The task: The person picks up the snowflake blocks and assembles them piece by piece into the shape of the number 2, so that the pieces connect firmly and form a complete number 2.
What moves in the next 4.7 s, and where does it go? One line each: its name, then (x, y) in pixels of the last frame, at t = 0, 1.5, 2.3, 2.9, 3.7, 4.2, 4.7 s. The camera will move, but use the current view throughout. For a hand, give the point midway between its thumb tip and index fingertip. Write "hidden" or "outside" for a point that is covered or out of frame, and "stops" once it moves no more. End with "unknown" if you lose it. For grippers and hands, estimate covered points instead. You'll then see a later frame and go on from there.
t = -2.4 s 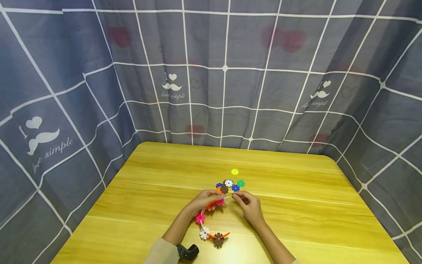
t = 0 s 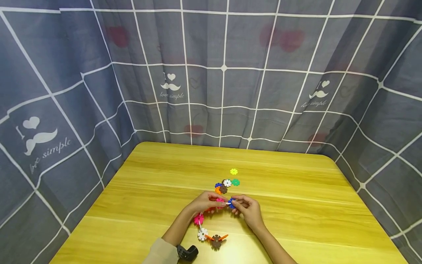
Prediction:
blue snowflake block: (232, 203) (237, 197) (231, 200) (229, 201) (226, 204) stops
right hand: (231, 203) (236, 198) (232, 200) (229, 202) (227, 204) (227, 182) (231, 187)

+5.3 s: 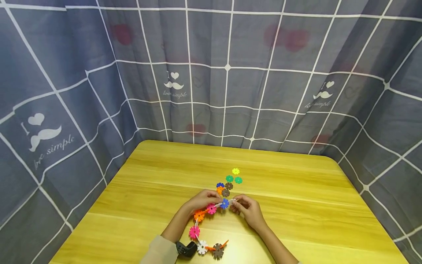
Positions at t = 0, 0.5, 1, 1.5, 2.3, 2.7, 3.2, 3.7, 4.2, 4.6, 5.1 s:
multicolored snowflake block chain: (199, 216) (198, 217) (197, 220) (194, 220) (194, 219) (194, 220) (195, 220) (208, 195) (210, 193) (201, 188) (206, 186)
blue snowflake block: (225, 204) (224, 207) (221, 207) (218, 206) (218, 207) (218, 208) (219, 209) (233, 199) (220, 221) (213, 213) (215, 211)
white snowflake block: (233, 202) (230, 204) (228, 202) (225, 200) (225, 201) (226, 202) (226, 203) (240, 202) (221, 229) (215, 221) (217, 219)
brown snowflake block: (226, 193) (226, 193) (226, 193) (226, 193) (231, 201) (230, 201) (230, 204) (245, 207) (223, 238) (217, 229) (218, 227)
left hand: (221, 204) (221, 207) (223, 203) (223, 202) (223, 203) (224, 205) (225, 204) (202, 200) (201, 193) (191, 189) (198, 186)
right hand: (232, 204) (230, 208) (229, 204) (224, 196) (231, 201) (231, 202) (230, 201) (246, 205) (227, 217) (225, 174) (222, 182)

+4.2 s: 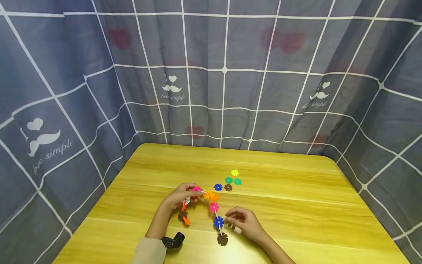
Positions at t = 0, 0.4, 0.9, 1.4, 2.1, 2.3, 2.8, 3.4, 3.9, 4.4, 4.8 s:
multicolored snowflake block chain: (209, 195) (200, 190) (205, 188) (207, 187) (239, 185) (240, 185) (240, 185) (239, 185) (237, 184) (239, 185) (242, 187)
blue snowflake block: (219, 222) (212, 215) (214, 213) (213, 213) (238, 206) (238, 206) (238, 207) (236, 205) (229, 202) stops
white snowflake block: (220, 230) (214, 222) (216, 221) (214, 221) (237, 212) (237, 212) (237, 213) (234, 211) (225, 206) stops
brown snowflake block: (222, 239) (217, 230) (218, 229) (215, 229) (235, 219) (235, 218) (237, 220) (232, 218) (222, 212) stops
orange snowflake block: (215, 197) (215, 197) (215, 197) (239, 201) (274, 207) (272, 208) (266, 211) (249, 204) (228, 204) (226, 206) (225, 207)
blue snowflake block: (218, 187) (218, 187) (218, 186) (225, 185) (264, 200) stops
brown snowflake block: (228, 188) hidden hidden hidden (277, 209) (276, 211) (273, 214) (279, 206) stops
green snowflake block: (237, 182) (239, 182) (240, 183) (242, 184) (279, 200) stops
green snowflake block: (229, 180) (229, 180) (231, 181) (233, 182) (270, 196) stops
yellow snowflake block: (235, 172) (235, 172) (233, 175) (238, 176) (276, 191) stops
left hand: (200, 195) (190, 191) (197, 188) (199, 186) (232, 174) (231, 172) (234, 215) (229, 220) (220, 211) stops
right hand: (226, 218) (223, 176) (221, 183) (222, 184) (262, 204) (265, 211) (261, 214) (250, 211) (230, 212) (228, 213) (227, 216)

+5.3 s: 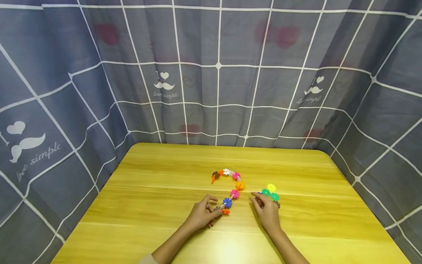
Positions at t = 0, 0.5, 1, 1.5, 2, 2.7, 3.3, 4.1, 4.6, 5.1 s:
blue snowflake block: (258, 194) (258, 199) (240, 210) (237, 211) (235, 210) stops
brown snowflake block: (278, 205) (278, 205) (278, 205) (278, 205) (278, 205) (278, 205) (276, 203) (264, 203) (243, 209) (241, 209)
left hand: (219, 210) (225, 210) (229, 210) (228, 210) (229, 212) (229, 214) (230, 214) (237, 213) stops
right hand: (249, 199) (257, 201) (240, 210) (237, 211) (236, 211) (234, 213) (266, 201) (264, 206) (243, 211) (241, 213)

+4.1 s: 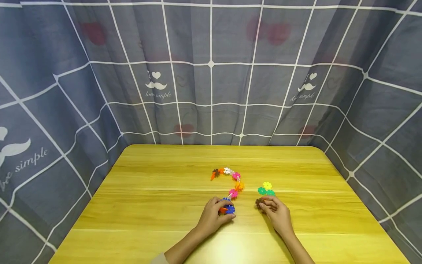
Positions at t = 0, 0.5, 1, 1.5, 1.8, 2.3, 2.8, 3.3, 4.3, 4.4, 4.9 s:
brown snowflake block: (260, 202) (238, 210) (236, 209) (235, 212) (236, 209) (232, 211) (232, 210) (232, 209) (229, 207) (228, 207) hidden
green snowflake block: (270, 193) (270, 193) (270, 193) (270, 193) (270, 193) (271, 193) (257, 198) (240, 209) (235, 208) stops
right hand: (260, 204) (239, 211) (237, 213) (236, 215) (237, 212) (272, 194) (258, 199) (240, 209) (239, 204) (246, 199) (258, 195)

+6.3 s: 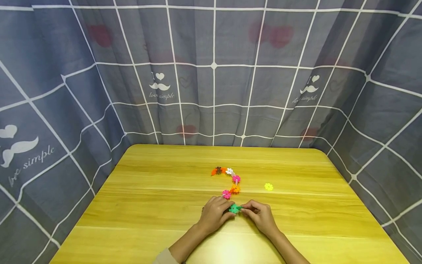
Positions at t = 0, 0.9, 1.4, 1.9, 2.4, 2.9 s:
yellow snowflake block: (268, 186) (269, 187) (259, 193) (245, 207) (242, 208) (241, 211)
right hand: (242, 212) (271, 186) (259, 194) (246, 208) stops

